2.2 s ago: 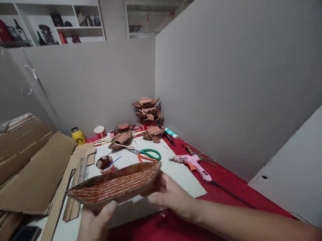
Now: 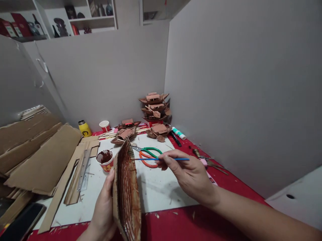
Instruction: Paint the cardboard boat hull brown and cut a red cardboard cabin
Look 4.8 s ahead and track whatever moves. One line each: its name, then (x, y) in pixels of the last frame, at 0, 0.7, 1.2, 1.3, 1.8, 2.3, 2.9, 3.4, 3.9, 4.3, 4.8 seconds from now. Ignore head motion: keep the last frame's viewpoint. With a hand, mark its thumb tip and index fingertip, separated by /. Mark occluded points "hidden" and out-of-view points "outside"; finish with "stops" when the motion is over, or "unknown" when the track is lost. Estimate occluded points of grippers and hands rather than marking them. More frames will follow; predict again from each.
brown cardboard boat hull: (127, 191) (135, 193) (133, 194) (135, 196) (134, 195) (132, 195) (133, 195) (134, 198) stops
thin blue paintbrush: (158, 159) (166, 177) (161, 184) (163, 177) (162, 184) (173, 174) (164, 174) (168, 181) (168, 179) (168, 175) (164, 175)
left hand: (118, 170)/(124, 165) (123, 172)/(127, 166) (121, 174)/(127, 167) (123, 175)/(129, 169) (124, 173)/(128, 167) (126, 175)/(133, 171) (130, 176)/(136, 175) (134, 179)/(139, 184) (133, 178)/(144, 187) (133, 177)/(147, 185) (131, 177)/(142, 182)
right hand: (164, 158)/(159, 161) (169, 184)/(162, 187) (165, 185)/(162, 190) (167, 177)/(163, 179) (167, 184)/(162, 187) (171, 178)/(165, 175) (165, 183)/(158, 177) (168, 187)/(160, 184) (169, 183)/(162, 180) (169, 180)/(162, 178) (166, 179)/(161, 177)

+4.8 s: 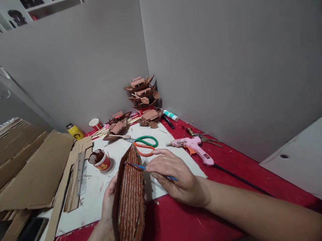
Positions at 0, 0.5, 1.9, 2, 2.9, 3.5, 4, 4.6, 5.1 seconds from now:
brown cardboard boat hull: (130, 196) (131, 195) (129, 186) (128, 185) (128, 184) (127, 188) (126, 194) (124, 190) (125, 191)
thin blue paintbrush: (149, 170) (156, 164) (154, 198) (153, 190) (153, 178) (155, 175) (150, 175) (151, 197) (155, 197)
left hand: (125, 174)/(136, 176) (124, 176)/(128, 170) (116, 170)/(121, 165) (116, 170)/(121, 165) (115, 169)/(119, 164) (117, 170)/(125, 168) (121, 173)/(129, 174) (121, 172)/(132, 170) (121, 170)/(130, 172)
right hand: (155, 171)/(148, 171) (158, 162)/(155, 167) (153, 194)/(156, 204) (153, 190)/(155, 199) (155, 180)/(154, 187) (156, 178)/(149, 179) (154, 183)/(146, 181) (154, 203)/(149, 204) (156, 199)/(152, 202)

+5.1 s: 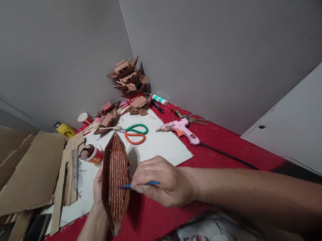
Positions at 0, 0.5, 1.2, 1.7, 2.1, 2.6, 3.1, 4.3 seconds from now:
brown cardboard boat hull: (116, 181) (117, 179) (119, 179) (121, 177) (123, 177) (123, 178) (120, 180) (121, 184)
thin blue paintbrush: (138, 185) (137, 186) (140, 170) (137, 183) (140, 160) (142, 157) (140, 162) (137, 164)
left hand: (111, 163)/(119, 163) (110, 162)/(118, 160) (111, 163)/(117, 162) (108, 162)/(114, 158) (111, 162)/(112, 157) (111, 162)/(115, 158) (111, 163)/(119, 159) (114, 163)/(123, 163)
right hand: (137, 187)/(135, 190) (138, 183)/(136, 189) (139, 170)/(138, 175) (136, 179)/(139, 185) (139, 162)/(139, 167) (141, 158)/(139, 162) (139, 164)/(136, 167) (138, 163)/(136, 166)

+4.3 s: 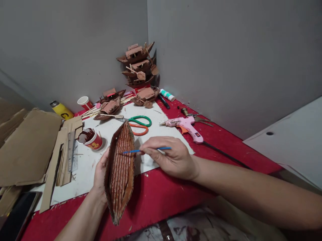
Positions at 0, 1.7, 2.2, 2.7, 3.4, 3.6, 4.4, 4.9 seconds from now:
brown cardboard boat hull: (120, 170) hidden hidden (133, 181) (103, 174) (107, 169) (107, 175) (108, 176)
thin blue paintbrush: (144, 151) outside (60, 234) (166, 107) (114, 155) (114, 175) (122, 160) (121, 167)
right hand: (146, 150)/(142, 153) (50, 217)/(61, 237) (49, 234)/(85, 227) (137, 108)/(131, 98) (116, 160)/(111, 161) (115, 169)/(114, 175) (122, 161)/(120, 166) (118, 171)/(115, 175)

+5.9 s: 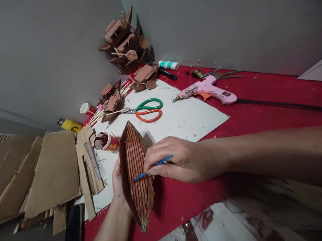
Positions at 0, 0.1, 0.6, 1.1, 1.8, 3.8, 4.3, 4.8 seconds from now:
brown cardboard boat hull: (136, 174) (136, 175) (135, 175) (134, 176) (134, 174) hidden (134, 182) (135, 182)
thin blue paintbrush: (151, 169) (154, 179) (148, 157) (150, 163) (150, 155) (151, 170) (151, 158) (150, 167)
right hand: (150, 174)/(149, 183) (152, 180)/(154, 189) (147, 163)/(147, 165) (148, 166)/(147, 170) (148, 157)/(148, 161) (150, 172)/(148, 175) (149, 159)/(147, 164) (151, 169)/(147, 173)

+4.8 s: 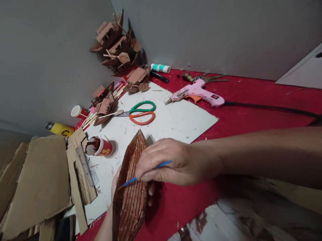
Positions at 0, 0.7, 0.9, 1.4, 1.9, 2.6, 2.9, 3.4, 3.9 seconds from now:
brown cardboard boat hull: (130, 189) (131, 189) (131, 189) (136, 190) (141, 189) (139, 185) (137, 183) (135, 180) (137, 187)
thin blue paintbrush: (143, 175) (143, 184) (140, 159) (134, 139) (83, 149) (87, 147) (80, 147) (112, 136) (130, 170)
right hand: (143, 178)/(140, 182) (145, 180)/(140, 189) (141, 162)/(135, 167) (133, 138)/(134, 140) (81, 150)/(85, 152) (83, 145)/(87, 146) (76, 145)/(85, 145) (102, 126)/(119, 124) (121, 167)/(134, 162)

